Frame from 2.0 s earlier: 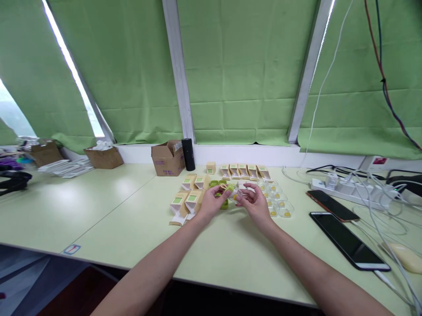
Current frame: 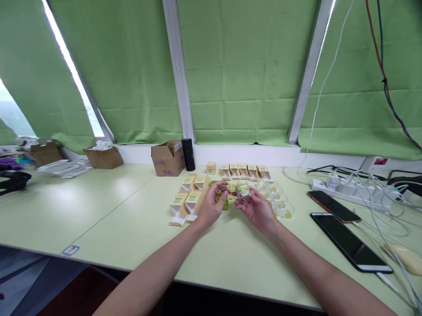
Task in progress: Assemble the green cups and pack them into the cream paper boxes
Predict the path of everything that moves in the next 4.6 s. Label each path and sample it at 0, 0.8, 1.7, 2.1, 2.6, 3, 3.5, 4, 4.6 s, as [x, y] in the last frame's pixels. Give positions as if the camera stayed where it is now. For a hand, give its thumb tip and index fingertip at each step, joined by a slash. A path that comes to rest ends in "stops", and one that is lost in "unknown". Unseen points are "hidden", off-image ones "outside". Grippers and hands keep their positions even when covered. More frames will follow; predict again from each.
green cup lid with white insert: [243, 190] [238, 192] [235, 208] stops
clear plastic cup: [244, 192] [239, 196] [236, 215] stops
cream paper box: [225, 171] [225, 171] [225, 171] [225, 171] [225, 171] [225, 171] [225, 169] [223, 161] [244, 166]
left hand: [229, 191]/[228, 185] [237, 199]/[231, 184] [239, 219]/[240, 204] [239, 221]/[240, 207] [228, 189]/[229, 182] [227, 182]/[228, 181] [235, 179]/[230, 181] [224, 167]/[223, 163] [225, 206]/[231, 190]
right hand: [248, 189]/[244, 187] [243, 195]/[247, 183] [252, 191]/[254, 183] [251, 191]/[253, 184] [254, 190]/[254, 183] [253, 189]/[252, 185] [253, 188]/[253, 184] [255, 186]/[254, 183] [248, 180]/[243, 184]

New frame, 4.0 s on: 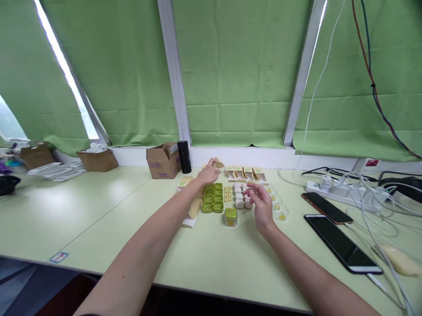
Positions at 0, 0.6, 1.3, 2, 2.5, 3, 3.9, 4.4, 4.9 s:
cream paper box: [218, 164] [236, 170] [241, 183] [221, 198] [221, 199] [212, 179] [227, 188] [226, 191] [226, 191]
left hand: [219, 170]/[219, 166] [219, 209]/[225, 193] [228, 196]/[225, 175] [222, 202]/[221, 192] [222, 202]/[221, 188] [217, 193]/[212, 180] [220, 194]/[217, 182] [225, 198]/[224, 187] [225, 197]/[223, 187]
right hand: [249, 189]/[248, 186] [242, 183]/[237, 187] [237, 193]/[240, 184] [243, 198]/[241, 185] [243, 198]/[240, 185] [242, 199]/[240, 184] [239, 197]/[233, 186] [235, 200]/[232, 186] [233, 200]/[231, 187]

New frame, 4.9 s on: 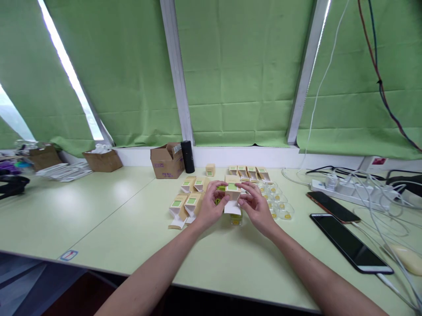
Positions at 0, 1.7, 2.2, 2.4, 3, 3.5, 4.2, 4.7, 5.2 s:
cream paper box: [232, 190] [232, 187] [231, 187] [231, 187] [231, 187] [231, 187] [229, 186] [228, 184] [222, 185]
left hand: [230, 196]/[228, 186] [229, 198]/[226, 185] [229, 198]/[225, 185] [228, 197]/[224, 186] [229, 196]/[228, 184] [229, 195]/[227, 185] [229, 195]/[228, 183] [224, 190]/[219, 179] [226, 190]/[216, 180]

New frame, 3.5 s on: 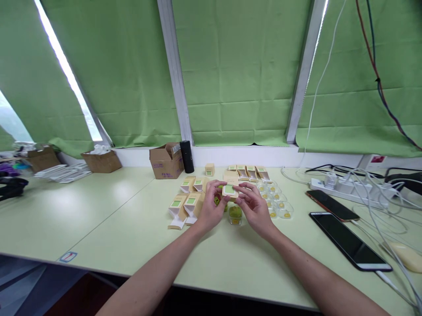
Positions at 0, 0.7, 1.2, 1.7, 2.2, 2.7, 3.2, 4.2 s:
green cup lid with white insert: [235, 212] [235, 212] [235, 212] [235, 212] [235, 211] [244, 209] [244, 209] [246, 199]
clear plastic cup: [235, 219] [235, 219] [235, 219] [235, 219] [235, 219] [244, 217] [244, 217] [245, 206]
cream paper box: [230, 187] [228, 185] [227, 183] [221, 184] [221, 189] [230, 208] [231, 215] [231, 215]
left hand: [228, 195]/[227, 185] [228, 194]/[227, 183] [223, 189]/[219, 179] [226, 189]/[216, 180] [222, 190]/[217, 181] [228, 213]/[230, 195] [229, 215]/[229, 197] [223, 206]/[228, 193]
right hand: [238, 198]/[234, 188] [236, 199]/[232, 187] [235, 204]/[231, 185] [237, 203]/[231, 189] [238, 217]/[236, 209] [248, 217]/[244, 208] [248, 216]/[244, 208] [248, 205]/[245, 197]

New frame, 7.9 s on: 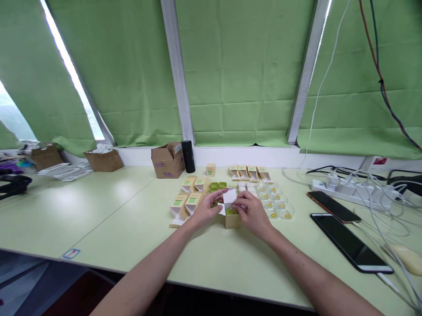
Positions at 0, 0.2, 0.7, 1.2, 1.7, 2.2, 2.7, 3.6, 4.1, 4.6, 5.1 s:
left hand: [224, 210]/[230, 190] [224, 208]/[231, 190] [225, 207]/[230, 191] [232, 205]/[228, 193] [232, 207]/[227, 194] [232, 207]/[228, 194] [232, 207]/[228, 195] [233, 206]/[228, 204] [228, 205]/[227, 204] [226, 208]/[228, 208] [225, 211]/[227, 213]
right hand: [235, 204]/[231, 208] [241, 197]/[236, 200] [242, 194]/[242, 196] [241, 196]/[242, 195] [242, 202]/[242, 194] [236, 203]/[239, 195] [234, 205]/[237, 196] [239, 204]/[237, 198] [237, 209]/[237, 208] [238, 211]/[238, 210] [240, 212]/[238, 213]

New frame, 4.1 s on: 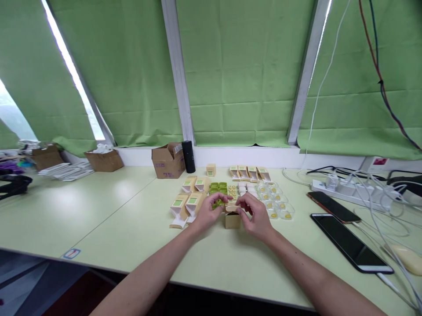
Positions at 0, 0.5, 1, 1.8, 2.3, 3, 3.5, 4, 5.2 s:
left hand: [228, 205]/[227, 204] [227, 208]/[228, 209] [225, 211]/[228, 213] [224, 214]/[224, 217] [225, 215]/[224, 219] [221, 204]/[227, 206] [221, 203]/[225, 207] [222, 203]/[225, 209] [237, 224]/[240, 203]
right hand: [238, 209]/[237, 208] [239, 211]/[238, 210] [240, 212]/[239, 213] [241, 215]/[241, 217] [242, 217]/[242, 220] [244, 217]/[238, 210] [242, 216]/[236, 207] [245, 217]/[236, 207] [252, 205]/[246, 194]

